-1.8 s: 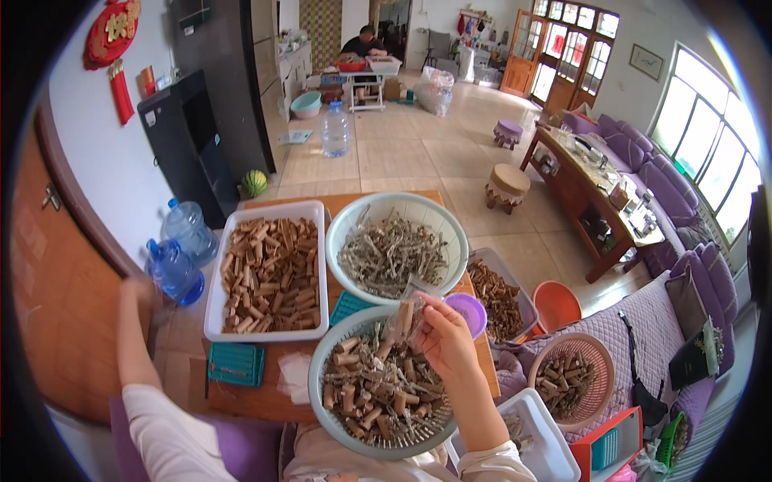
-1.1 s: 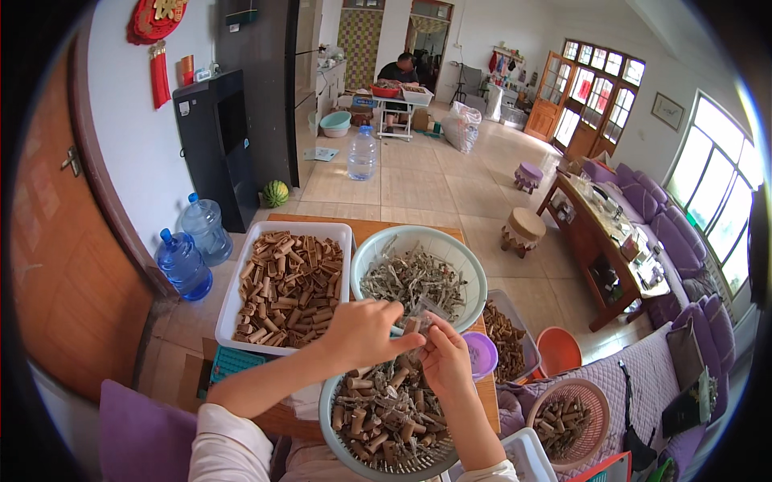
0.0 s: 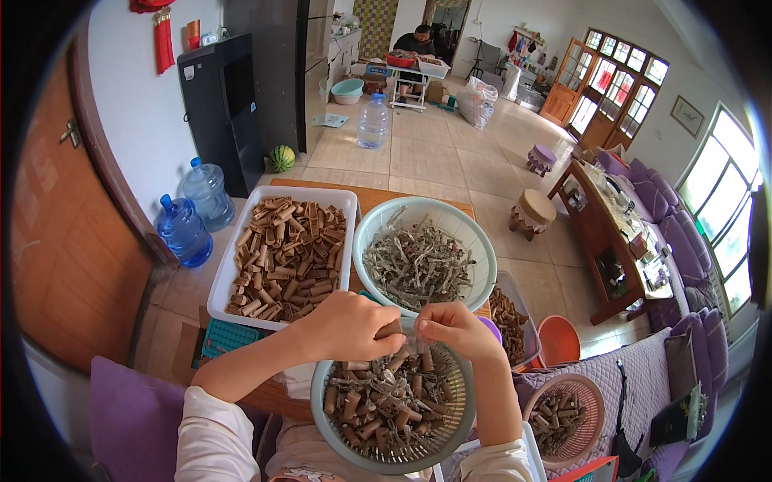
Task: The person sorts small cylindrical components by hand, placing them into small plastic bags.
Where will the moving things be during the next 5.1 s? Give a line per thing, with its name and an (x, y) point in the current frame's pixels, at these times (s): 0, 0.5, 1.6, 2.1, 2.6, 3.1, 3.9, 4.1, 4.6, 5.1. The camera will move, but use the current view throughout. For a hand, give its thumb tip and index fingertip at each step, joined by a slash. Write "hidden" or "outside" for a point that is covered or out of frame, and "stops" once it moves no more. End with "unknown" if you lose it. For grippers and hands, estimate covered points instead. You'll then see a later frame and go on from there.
small clear plastic bag with a brown component inside: (405, 334) (411, 343) (436, 326) (435, 330) (435, 330) (430, 321) (454, 308) (464, 290) (488, 264) (488, 294)
left hand: (398, 337)/(378, 330) (417, 323)/(403, 318) (404, 357)/(419, 357) (401, 360)/(408, 354) (408, 353)/(421, 352) (404, 346)/(414, 338) (444, 332)/(447, 327) (455, 298)/(456, 292) (486, 263)/(487, 255) (501, 284)/(501, 273)
right hand: (418, 322)/(417, 334) (449, 318)/(443, 343) (457, 320)/(434, 345) (457, 318)/(437, 341) (457, 317)/(442, 337) (449, 310)/(433, 336) (480, 287)/(460, 301) (499, 268)/(467, 273) (504, 252)/(495, 266) (512, 258)/(505, 280)

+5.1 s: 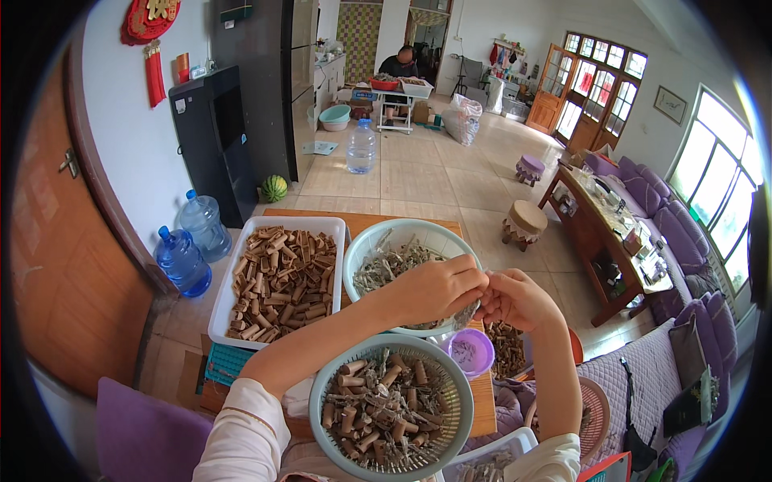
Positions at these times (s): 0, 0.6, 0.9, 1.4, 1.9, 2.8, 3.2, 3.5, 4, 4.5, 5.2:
small clear plastic bag with a brown component inside: (468, 307) (472, 292) (473, 282) (473, 271) (473, 269) (477, 289) (471, 303) (463, 317) (454, 327) (444, 341) (433, 364)
left hand: (479, 297)/(478, 286) (482, 277)/(482, 273) (480, 262)/(477, 260) (478, 251)/(475, 248) (476, 250)/(473, 247) (488, 261)/(485, 257) (491, 269)/(487, 265) (484, 278)/(478, 274) (467, 291)/(461, 288) (453, 304)/(446, 298) (436, 334)/(440, 322)
right hand: (489, 271)/(485, 292) (493, 268)/(494, 281) (491, 257)/(492, 268) (493, 248)/(492, 259) (495, 247)/(495, 259) (501, 255)/(498, 268) (507, 259)/(486, 268) (472, 305)/(487, 293) (462, 318)/(482, 306) (460, 329)/(473, 310) (449, 356)/(455, 337)

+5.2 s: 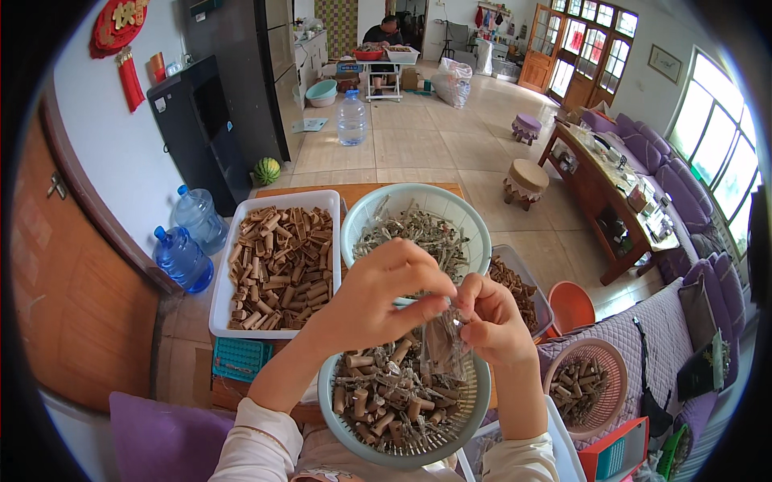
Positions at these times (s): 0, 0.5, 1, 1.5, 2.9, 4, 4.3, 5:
small clear plastic bag with a brown component inside: (444, 340) (437, 347) (430, 346) (433, 360) (425, 364) (439, 372) (445, 394) (424, 397)
left hand: (444, 305)/(447, 291) (439, 311)/(452, 301) (418, 290)/(418, 284) (437, 328)/(443, 319) (407, 341)/(408, 344) (419, 351)/(423, 343) (418, 371)/(423, 364) (423, 392)/(411, 368)
right hand: (461, 329)/(466, 307) (447, 330)/(452, 306) (446, 342)/(453, 323) (444, 345)/(455, 331) (445, 351)/(447, 340) (475, 347)/(469, 352) (487, 369)/(478, 376) (427, 395)/(458, 384)

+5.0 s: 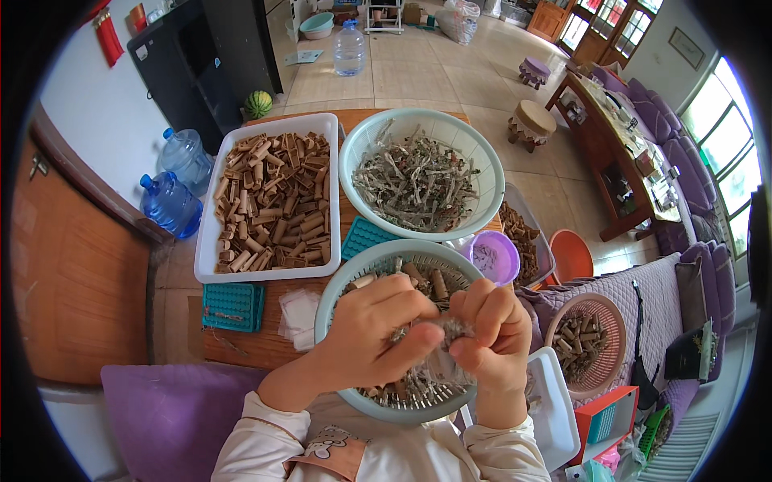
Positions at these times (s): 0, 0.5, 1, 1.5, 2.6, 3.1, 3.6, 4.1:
small clear plastic bag with a brown component inside: (446, 355) (433, 357) (538, 355) hidden hidden hidden hidden hidden
brown cylindrical component: hidden hidden hidden hidden (416, 317) (457, 302) (450, 297) (412, 321)
small clear plastic bag: hidden hidden hidden hidden hidden (303, 304) (291, 301) (343, 321)
left hand: (447, 350)/(429, 318) (428, 351)/(413, 332) (97, 207)/(87, 188) (272, 262)/(280, 240) (409, 336)/(402, 330) (306, 307)/(292, 308) (289, 312)/(283, 310) (335, 331)/(317, 318)
right hand: (452, 355)/(487, 340) (473, 342)/(454, 335) (559, 354)/(554, 358) (464, 309)/(457, 290) (422, 325)/(414, 299) (456, 319)/(459, 292) (449, 310)/(455, 286) (411, 335)/(419, 300)

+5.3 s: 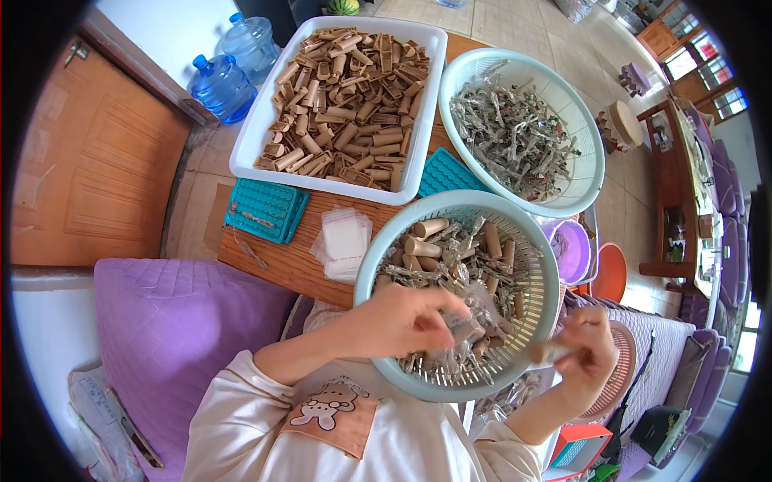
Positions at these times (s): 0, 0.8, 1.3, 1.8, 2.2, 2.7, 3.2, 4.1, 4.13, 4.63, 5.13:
brown cylindrical component: (551, 352) (507, 297) (491, 311) (476, 318) (457, 315) (450, 310) (435, 345) (453, 334) (450, 334) (452, 342) (453, 351)
small clear plastic bag: (468, 321) (459, 307) (447, 313) (435, 318) (430, 318) (436, 318) (435, 346) (453, 332) (450, 332) (456, 309) (419, 304)
left hand: (448, 360)/(467, 337) (442, 324)/(450, 284) (444, 332)/(451, 288) (441, 349)/(449, 291) (442, 338)/(453, 288) (450, 333)/(450, 257) (451, 331)/(459, 260) (460, 297)/(475, 286) (460, 293)/(471, 282) (435, 310)/(436, 296) (392, 258)/(396, 257)
right hand: (556, 358)/(558, 335) (518, 310)/(532, 292) (505, 314)/(506, 297) (489, 324)/(492, 301) (468, 324)/(474, 300) (452, 329)/(456, 307) (443, 342)/(451, 321) (469, 307)/(469, 292) (468, 307)/(467, 293) (468, 321)/(467, 302) (454, 348)/(449, 330)

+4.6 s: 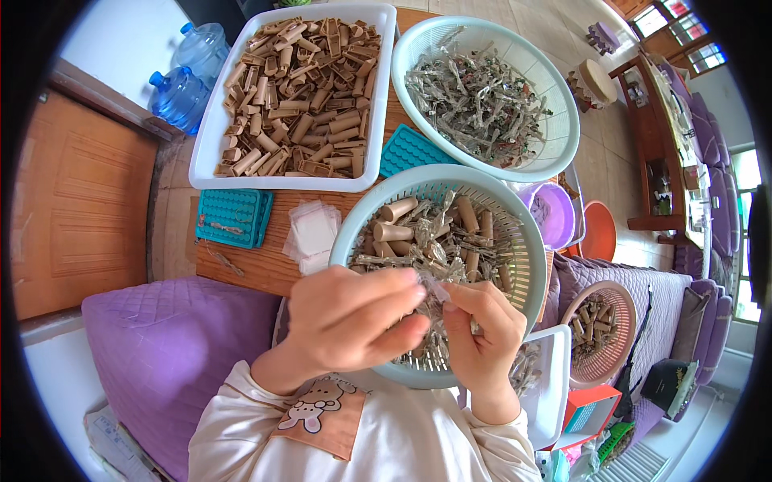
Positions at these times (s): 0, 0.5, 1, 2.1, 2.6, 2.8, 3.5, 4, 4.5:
brown cylindrical component: (433, 331) (435, 340) (438, 351) hidden hidden hidden hidden hidden hidden
small clear plastic bag: (432, 295) (391, 295) (440, 340) hidden hidden hidden hidden hidden hidden
small clear plastic bag: hidden hidden hidden hidden (318, 229) (313, 226) (312, 222) (309, 216) (361, 314)
left hand: (406, 300)/(405, 285) (355, 250)/(358, 248) (436, 318)/(437, 294) (155, 191)/(176, 161) (306, 239)/(288, 236) (297, 239)/(284, 236) (296, 235)/(288, 237) (301, 232)/(297, 236) (329, 334)/(324, 328)
right hand: (449, 305)/(443, 287) (437, 336)/(427, 319) (448, 342)/(451, 329) (543, 369)/(551, 360) (509, 276)/(509, 269) (500, 274)/(499, 268) (473, 268)/(473, 260) (483, 265)/(480, 256) (367, 381)/(371, 301)

